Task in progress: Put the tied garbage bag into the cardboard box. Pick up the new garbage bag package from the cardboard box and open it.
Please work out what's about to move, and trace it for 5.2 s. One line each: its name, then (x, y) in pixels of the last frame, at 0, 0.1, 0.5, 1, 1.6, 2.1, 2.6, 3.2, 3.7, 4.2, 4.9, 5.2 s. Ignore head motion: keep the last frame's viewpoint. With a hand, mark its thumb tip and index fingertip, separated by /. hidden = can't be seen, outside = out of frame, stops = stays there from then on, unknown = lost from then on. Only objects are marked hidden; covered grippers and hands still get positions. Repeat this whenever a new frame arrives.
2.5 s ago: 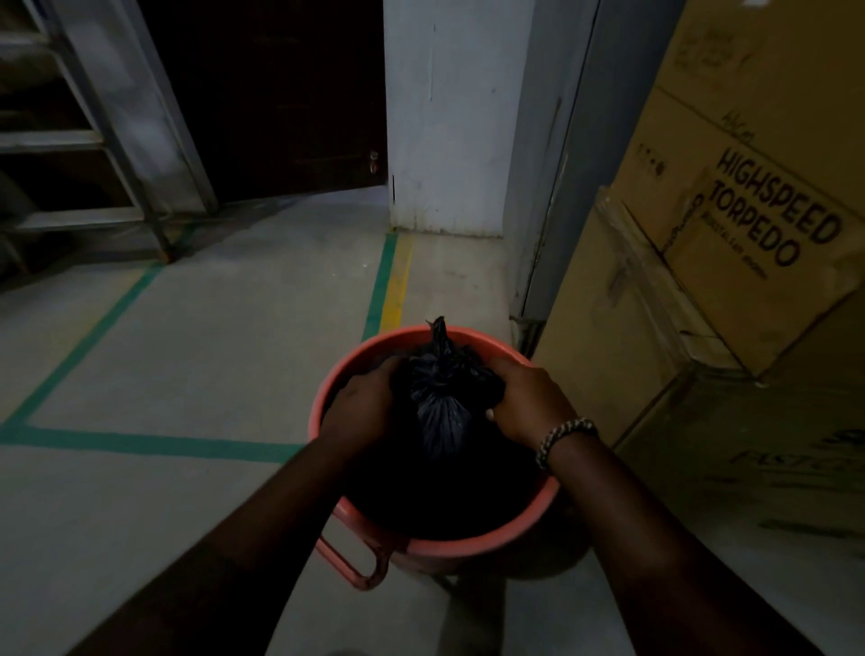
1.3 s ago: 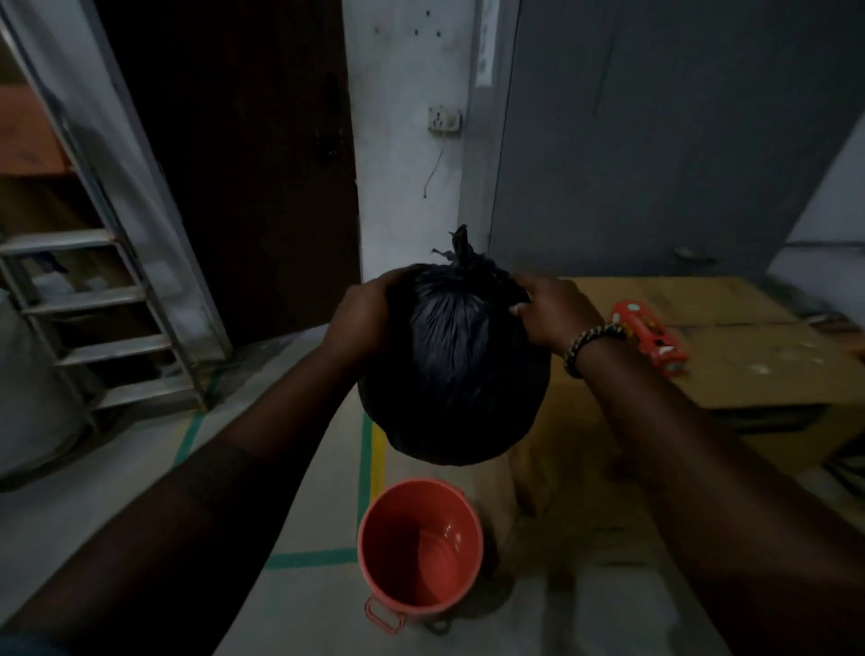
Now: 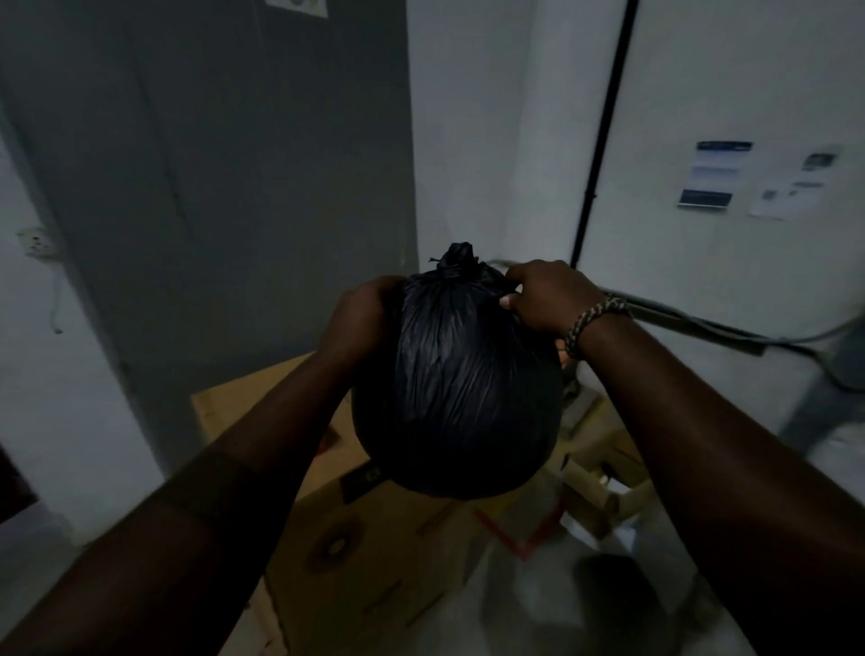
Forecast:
tied full black garbage bag: (457, 379) (490, 372) (541, 353) (581, 327) (629, 355) (664, 346) (601, 492) (601, 492) (601, 492) hidden hidden hidden
left hand: (414, 311)/(419, 286) (451, 303)/(454, 282) (512, 291)/(522, 280) (556, 284)/(570, 271) (624, 320)/(633, 312) (649, 325)/(651, 314) (631, 351)/(629, 341) (636, 346)/(628, 330) (556, 303)/(540, 281) (441, 309)/(418, 277) (340, 402)/(304, 364) (332, 433)/(293, 388)
right hand: (507, 298)/(505, 285) (537, 296)/(537, 284) (584, 304)/(587, 299) (627, 304)/(630, 300) (674, 336)/(678, 337) (694, 338)/(694, 336) (679, 358)/(683, 349) (654, 347)/(654, 336) (561, 299)/(553, 285) (445, 299)/(436, 283) (330, 392)/(308, 367) (327, 418)/(301, 394)

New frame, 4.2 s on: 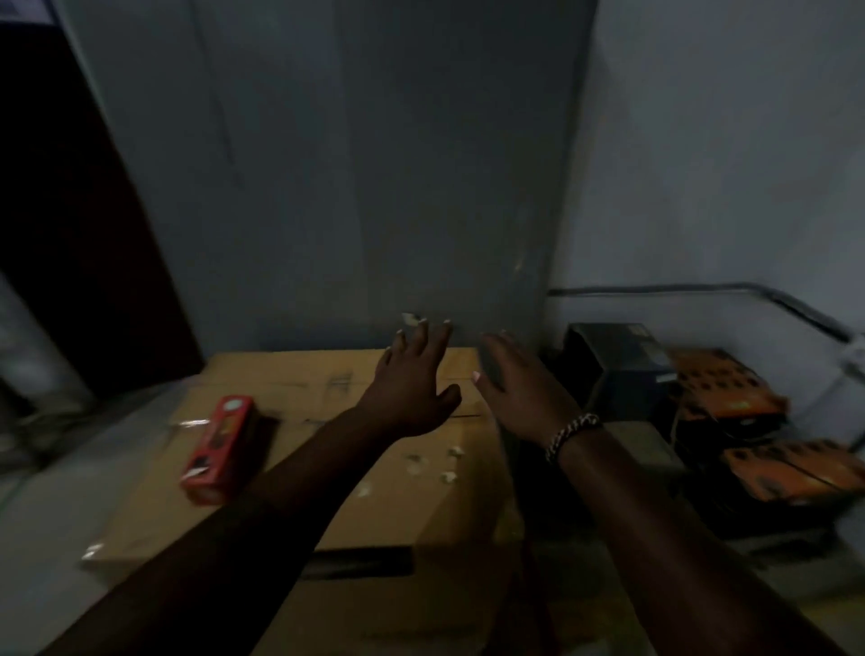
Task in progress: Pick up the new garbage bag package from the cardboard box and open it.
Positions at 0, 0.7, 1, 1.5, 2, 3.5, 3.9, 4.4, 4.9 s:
red garbage bag package: (222, 449) (222, 449) (222, 449) (213, 437) (207, 441) (171, 429) (184, 425) (177, 431) (185, 437)
left hand: (452, 385)/(435, 317) (206, 472)/(186, 398) (205, 499)/(190, 418) (190, 509)/(193, 432) (175, 509)/(175, 431) (148, 456)/(144, 401) (150, 452)/(147, 398) (141, 451)/(144, 400) (154, 452)/(157, 406)
right hand: (465, 370)/(474, 333) (197, 452)/(197, 402) (196, 480)/(191, 430) (188, 489)/(195, 432) (188, 495)/(190, 438) (147, 426)/(158, 411) (188, 437)/(180, 409) (162, 439)/(167, 406) (175, 442)/(175, 404)

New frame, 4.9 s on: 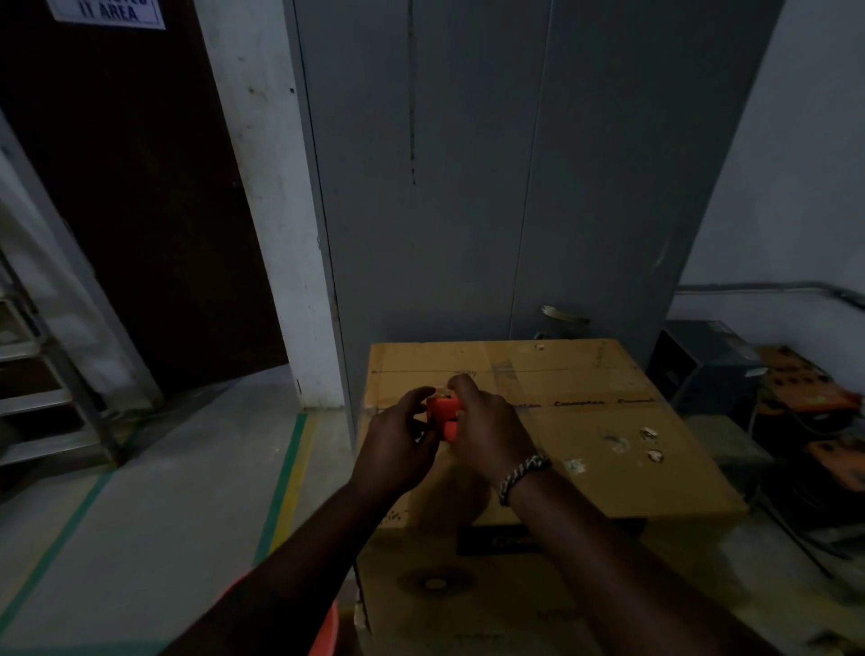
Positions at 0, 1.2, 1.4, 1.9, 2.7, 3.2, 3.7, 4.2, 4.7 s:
left hand: (439, 425)/(431, 383) (430, 411)/(434, 378) (435, 408)/(435, 378) (434, 398)/(432, 375) (446, 427)/(433, 366) (443, 420)/(437, 375) (447, 423)/(437, 380) (445, 427)/(438, 379) (440, 432)/(429, 384)
right hand: (455, 417)/(450, 382) (447, 419)/(447, 379) (460, 403)/(451, 381) (447, 411)/(438, 408) (459, 395)/(448, 375) (454, 410)/(446, 387) (451, 407)/(446, 398) (447, 401)/(441, 397) (460, 394)/(457, 387)

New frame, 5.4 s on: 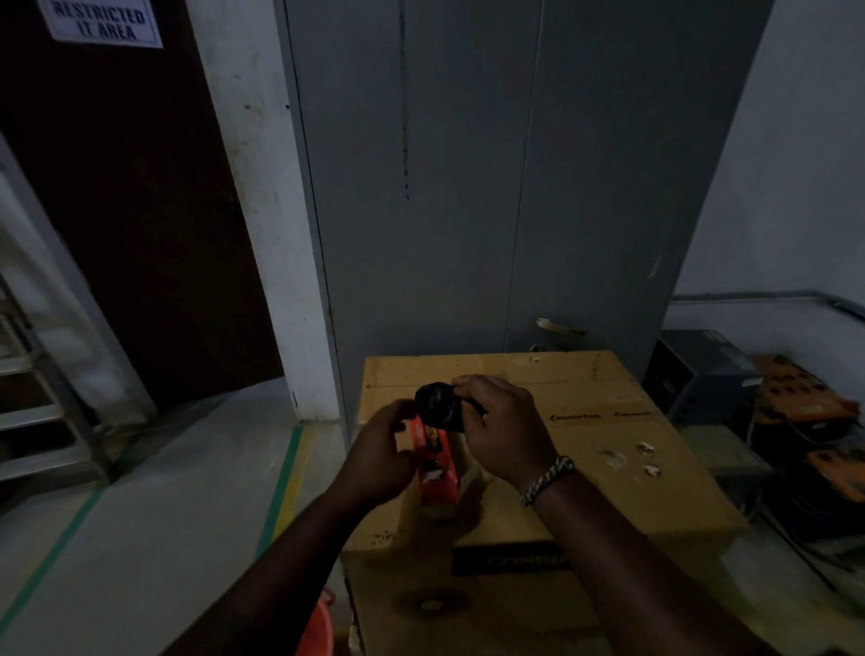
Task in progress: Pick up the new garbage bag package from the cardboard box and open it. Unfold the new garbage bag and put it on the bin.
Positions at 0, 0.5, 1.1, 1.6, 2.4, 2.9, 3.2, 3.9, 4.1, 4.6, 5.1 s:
new black garbage bag: (439, 406) (421, 395) (402, 400) (410, 411) (448, 448) (410, 444) (392, 450) (410, 438) (392, 437) (422, 422) (429, 433)
left hand: (413, 452)/(418, 400) (410, 392)/(427, 374) (395, 362)/(423, 374) (418, 383)/(426, 392) (428, 367)/(410, 320) (401, 319)/(411, 330) (410, 326)/(428, 335) (410, 323)/(415, 313) (417, 315)/(425, 335) (438, 351)/(426, 323) (402, 311)/(411, 310)
right hand: (468, 400)/(455, 385) (450, 388)/(438, 377) (432, 396)/(423, 361) (426, 355)/(429, 327) (432, 361)/(419, 348) (413, 374)/(415, 364) (420, 358)/(402, 306) (420, 353)/(419, 323) (418, 358)/(414, 293) (455, 297)/(443, 303) (417, 355)/(420, 348)

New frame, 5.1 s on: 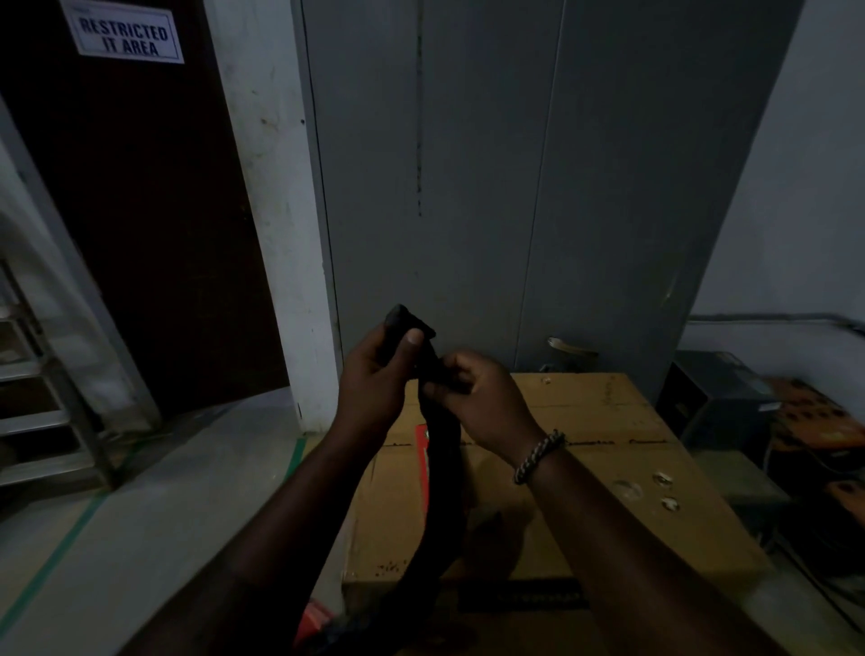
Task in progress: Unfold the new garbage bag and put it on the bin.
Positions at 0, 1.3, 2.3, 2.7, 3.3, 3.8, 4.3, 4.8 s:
new black garbage bag: (441, 467) (432, 471) (412, 470) (440, 476) (428, 443) (430, 429) (409, 417) (434, 412)
left hand: (415, 335)/(423, 333) (432, 351)/(437, 354) (458, 392)/(451, 402) (450, 379)/(443, 377) (402, 352)/(402, 360) (380, 333)/(381, 341) (361, 349)/(364, 340) (376, 358)/(367, 357)
right hand: (429, 380)/(432, 372) (453, 367)/(443, 348) (455, 365)/(448, 353) (455, 344)/(459, 349) (479, 345)/(474, 360) (508, 329)/(505, 345) (487, 402)/(477, 376) (536, 310)/(516, 318)

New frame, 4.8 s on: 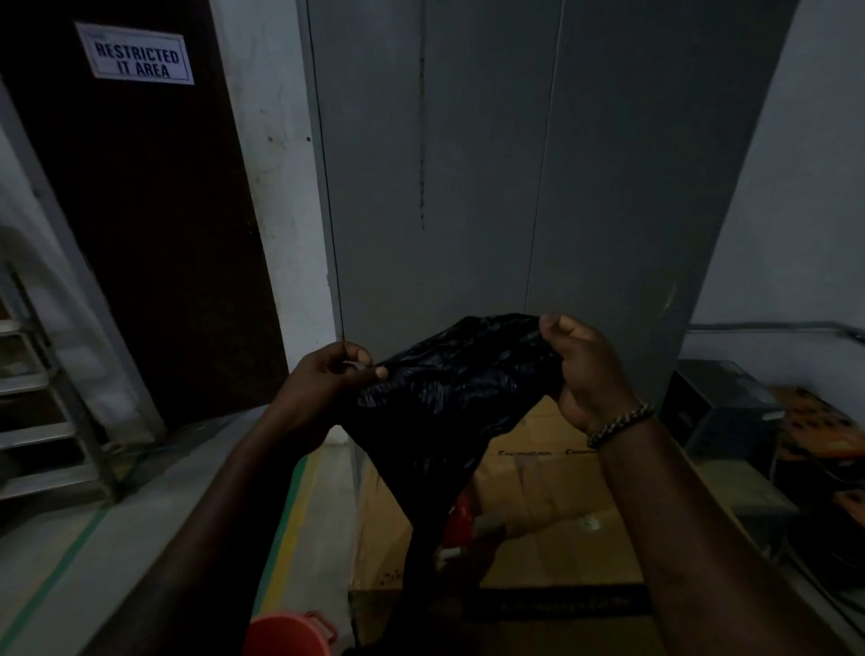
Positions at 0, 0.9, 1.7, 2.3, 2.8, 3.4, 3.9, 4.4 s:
new black garbage bag: (439, 419) (429, 422) (430, 412) (450, 415) (447, 420) (461, 413) (475, 412) (487, 420)
left hand: (383, 367)/(373, 366) (370, 354)/(368, 331) (356, 336)/(339, 306) (319, 342)/(325, 339) (381, 363)/(364, 325) (292, 339)/(307, 335) (382, 369)/(371, 337) (399, 343)/(391, 321)
right hand: (537, 319)/(517, 327) (506, 351)/(502, 333) (527, 339)/(558, 274) (598, 322)/(585, 311) (533, 356)/(575, 280) (634, 335)/(625, 308) (597, 304)/(546, 311) (537, 311)/(543, 314)

